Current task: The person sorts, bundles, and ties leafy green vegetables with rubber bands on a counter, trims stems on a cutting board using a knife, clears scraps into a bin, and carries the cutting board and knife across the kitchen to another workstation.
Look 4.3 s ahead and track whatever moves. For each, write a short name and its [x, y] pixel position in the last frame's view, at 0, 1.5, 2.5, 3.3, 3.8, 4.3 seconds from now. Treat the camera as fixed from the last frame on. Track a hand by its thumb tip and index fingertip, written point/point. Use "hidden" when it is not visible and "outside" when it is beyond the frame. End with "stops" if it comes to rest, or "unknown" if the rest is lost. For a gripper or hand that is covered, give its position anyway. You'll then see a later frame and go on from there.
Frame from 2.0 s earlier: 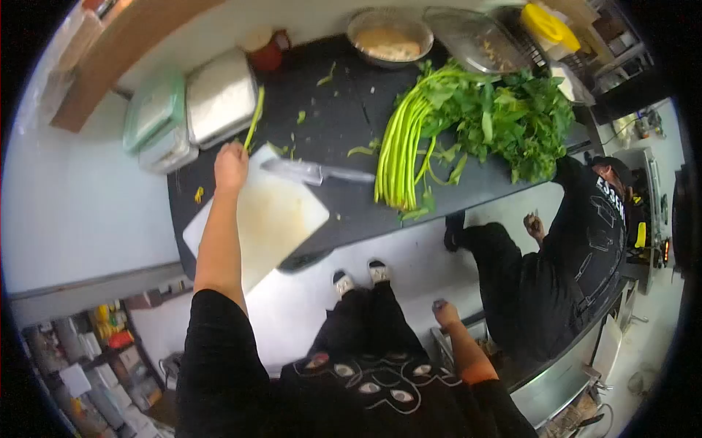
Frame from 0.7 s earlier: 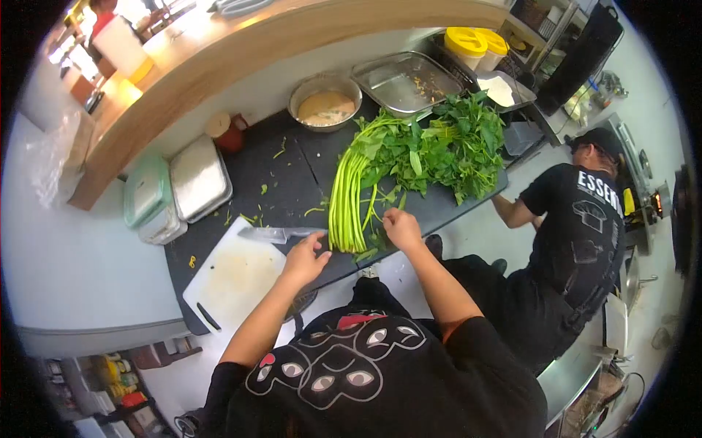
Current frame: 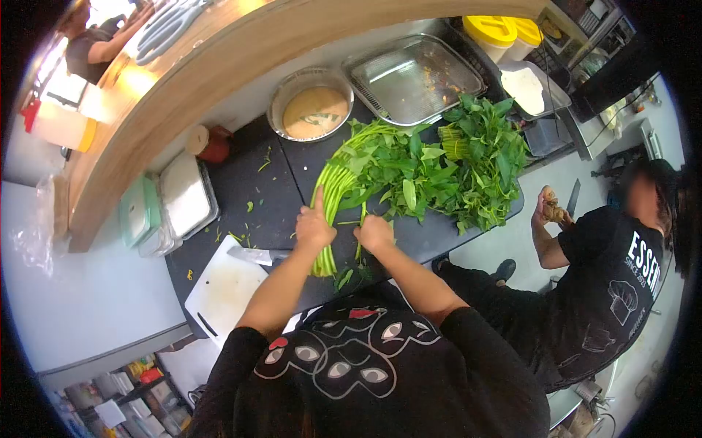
bunch of long-stemmed leafy greens: [346, 175] [299, 174] [305, 175] stops
single green stalk with few leaves: [362, 222] [364, 200] [332, 231] [344, 244] [315, 333] hidden
left hand: [330, 231]/[317, 187] [293, 229]/[286, 216] [359, 258]/[356, 245] [250, 349]/[251, 341] [262, 385]/[264, 381] [258, 394]/[258, 390]
right hand: [357, 228]/[368, 227] [391, 247]/[389, 246] [358, 274]/[364, 232] [354, 274]/[359, 276] [326, 349]/[338, 348] [285, 327]/[285, 315]

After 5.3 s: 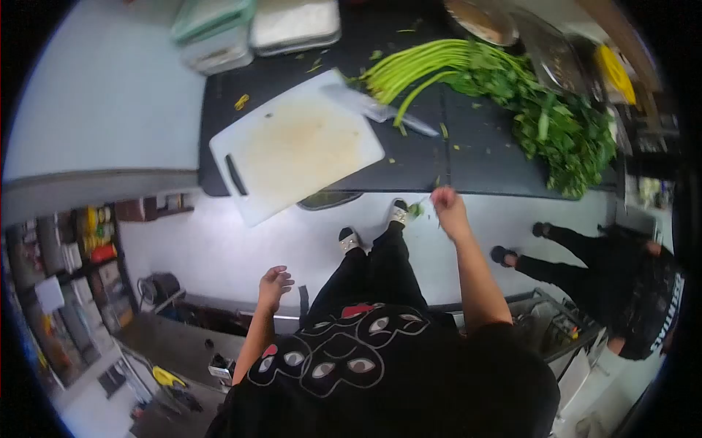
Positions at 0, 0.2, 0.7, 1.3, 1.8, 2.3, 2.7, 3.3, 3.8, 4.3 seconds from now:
bunch of long-stemmed leafy greens: [452, 61] [452, 61] [452, 61] [452, 61] [452, 61] [452, 61] [454, 63] [441, 72] [449, 74] [463, 76]
loose green leaf scrap: [422, 206] [370, 231] hidden hidden hidden hidden hidden hidden hidden hidden
small bundle of leafy green stalks: [421, 90] [421, 90] [421, 90] [426, 82] [471, 48] [395, 47] [304, 51] [274, 99] [291, 87] [276, 105]
left hand: [283, 275]/[285, 270] [276, 292]/[276, 287] [281, 273]/[282, 268] [415, 105]/[408, 101] [456, 14]/[465, 8] [414, 44]/[405, 38] [343, 51]/[355, 55] [301, 93]/[313, 94] [315, 82]/[327, 83] [292, 98]/[303, 98]
right hand: [433, 204]/[429, 199] [362, 220]/[359, 217] [366, 231]/[364, 220] [492, 135]/[487, 123] [540, 57]/[527, 42] [452, 86]/[442, 85] [448, 61]/[439, 34] [448, 71]/[440, 57] [451, 66]/[446, 53] [448, 80]/[439, 64]

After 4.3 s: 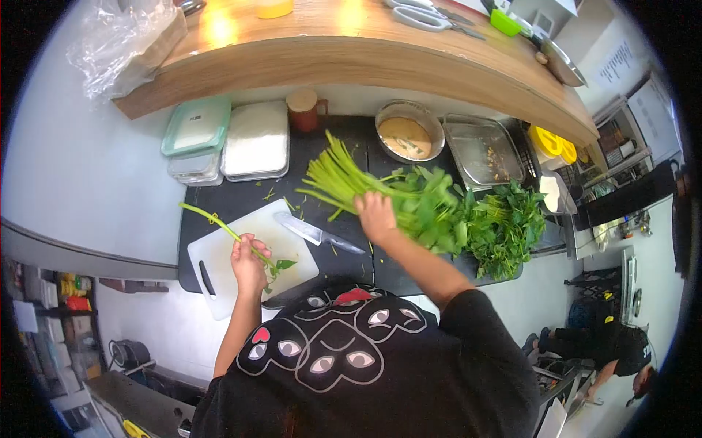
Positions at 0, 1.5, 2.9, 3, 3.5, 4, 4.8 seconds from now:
bunch of long-stemmed leafy greens: [386, 199] [374, 211] stops
small bundle of leafy green stalks: [236, 235] [315, 198] [301, 205] [306, 206] [335, 195] [330, 196] [324, 194]
left hand: [244, 237]/[252, 237] [317, 205]/[327, 198] [306, 207]/[312, 209] [314, 207]/[319, 208] [355, 222]/[338, 203] [351, 218]/[334, 201] [336, 207]/[326, 202]
right hand: [368, 210]/[362, 195] [318, 203]/[316, 192] [379, 215]/[381, 215] [377, 215]/[376, 209] [353, 216]/[352, 200] [361, 210]/[361, 197] [350, 238]/[327, 233]

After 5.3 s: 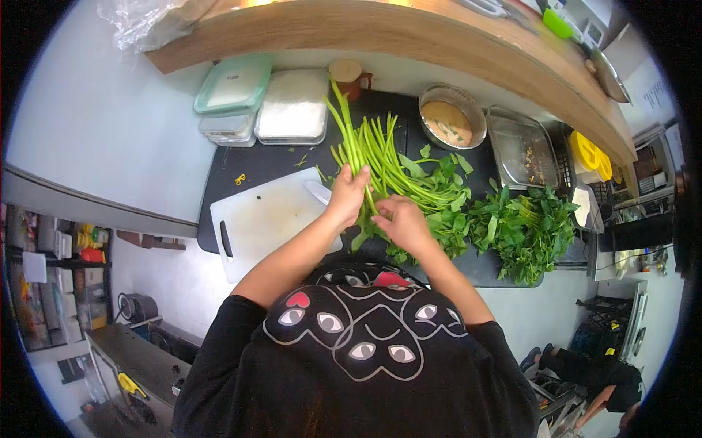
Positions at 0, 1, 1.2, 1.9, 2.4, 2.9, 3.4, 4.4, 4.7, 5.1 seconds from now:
small bundle of leafy green stalks: [353, 162] [348, 161] [341, 159] [331, 164] [353, 179] [299, 166] [315, 172] [343, 166] [355, 174] [314, 171]
left hand: [362, 165]/[366, 166] [365, 178]/[360, 174] [354, 169]/[352, 172] [340, 172]/[341, 178] [360, 187]/[361, 193] [307, 170]/[308, 174] [327, 174]/[325, 176] [355, 167]/[352, 167] [364, 181]/[361, 175] [328, 171]/[325, 171]
right hand: [378, 217]/[380, 206] [378, 201]/[380, 195] [378, 207]/[380, 200] [378, 199]/[380, 194] [375, 197]/[377, 192] [374, 212]/[377, 206] [385, 189]/[384, 183] [373, 210]/[374, 204] [364, 205]/[368, 194] [413, 233]/[418, 235]

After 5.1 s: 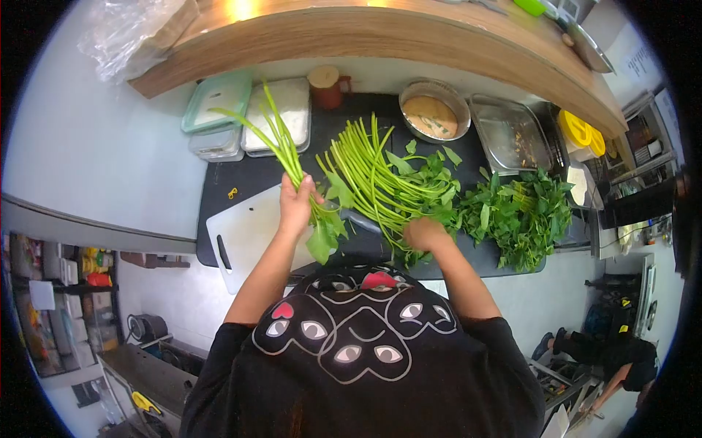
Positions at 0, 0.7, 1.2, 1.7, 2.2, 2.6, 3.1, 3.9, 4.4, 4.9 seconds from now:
small bundle of leafy green stalks: [296, 177] [326, 185] [354, 188] [336, 183] [341, 179] [349, 175] [316, 181] [310, 180] [338, 170] [337, 172]
left hand: [310, 177]/[307, 177] [337, 181]/[337, 184] [366, 192]/[369, 188] [351, 189]/[351, 184] [355, 181]/[355, 181] [358, 173]/[358, 175] [335, 178]/[331, 184] [328, 181]/[325, 186] [361, 170]/[355, 168] [357, 171]/[353, 168]
right hand: [403, 230]/[409, 231] [391, 193]/[396, 191] [365, 206]/[366, 196] [439, 155]/[443, 150] [442, 161]/[445, 157] [381, 210]/[382, 192] [364, 217]/[358, 203] [409, 163]/[408, 162] [390, 181]/[381, 169] [379, 192]/[375, 182]

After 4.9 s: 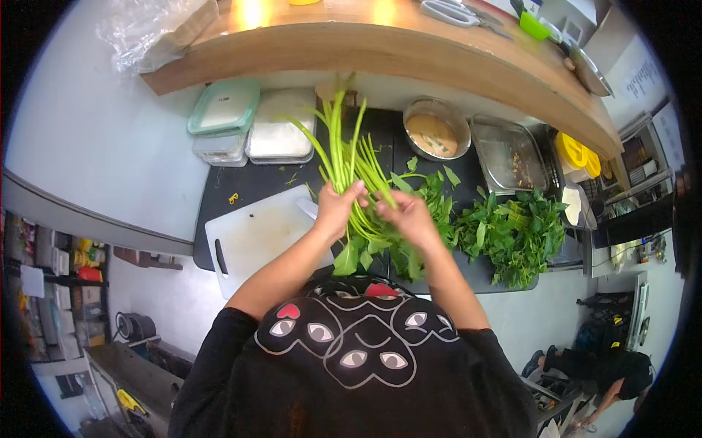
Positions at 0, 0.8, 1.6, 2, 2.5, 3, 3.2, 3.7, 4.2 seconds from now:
bunch of long-stemmed leafy greens: [406, 197] [406, 197] [406, 197] [398, 201] [432, 195] stops
small bundle of leafy green stalks: [342, 184] [335, 190] [279, 198] [298, 195] [358, 192] stops
handful of leafy green stalks: hidden hidden hidden hidden [423, 180] [389, 183] [386, 182] [384, 187] [388, 179]
left hand: [362, 184]/[358, 181] [353, 194]/[348, 193] [298, 198]/[290, 200] [317, 198]/[309, 198] [380, 197]/[373, 191] [382, 199]/[377, 190] [379, 198]/[372, 189] [375, 203]/[373, 191] [371, 204]/[369, 192]
right hand: [382, 206]/[379, 197] [351, 232]/[346, 215] [384, 240]/[386, 224] [394, 228]/[399, 216] [426, 188]/[416, 181] [384, 193]/[378, 177] [381, 192]/[375, 176] [380, 196]/[373, 183] [382, 188]/[376, 168]

